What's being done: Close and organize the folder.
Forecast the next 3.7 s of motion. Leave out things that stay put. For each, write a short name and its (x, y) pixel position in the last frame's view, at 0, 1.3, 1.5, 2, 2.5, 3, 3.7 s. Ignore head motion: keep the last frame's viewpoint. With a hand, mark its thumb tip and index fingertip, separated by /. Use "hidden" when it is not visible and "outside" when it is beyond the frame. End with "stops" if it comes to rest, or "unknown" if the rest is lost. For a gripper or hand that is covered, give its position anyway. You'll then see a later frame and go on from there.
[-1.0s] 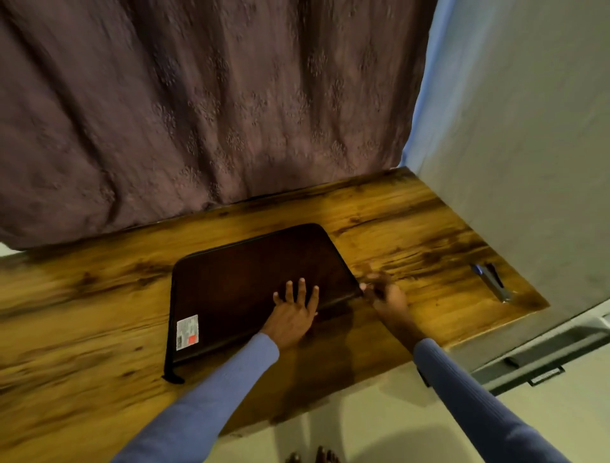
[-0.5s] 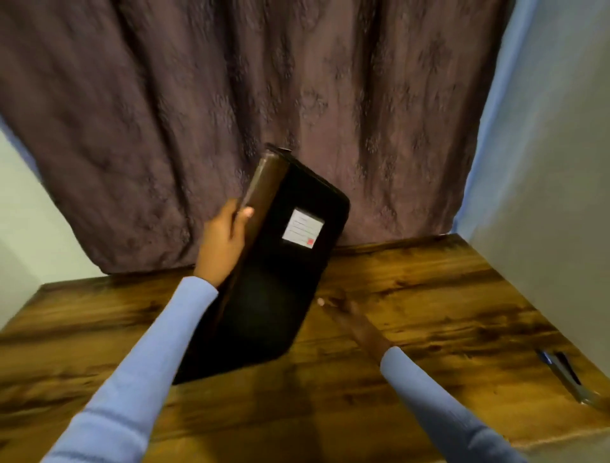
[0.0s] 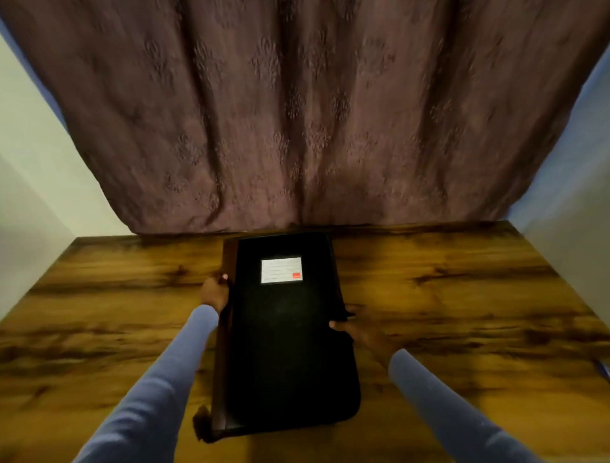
black and brown zip folder: (286, 334) (286, 319) stops
bunch of pens: (603, 369) (603, 369) (603, 369) (502, 343) (418, 321) (361, 300) (358, 300)
left hand: (225, 277)/(227, 283) (308, 307)/(302, 287) (394, 310)/(389, 297) (528, 356)/(515, 335) (382, 314)/(362, 298) (337, 353)/(313, 305) (335, 354)/(312, 305)
right hand: (331, 321)/(336, 308) (342, 312)/(346, 313) (422, 322)/(426, 322) (596, 378)/outside (424, 322)/(414, 311) (361, 301)/(359, 290) (354, 301)/(360, 290)

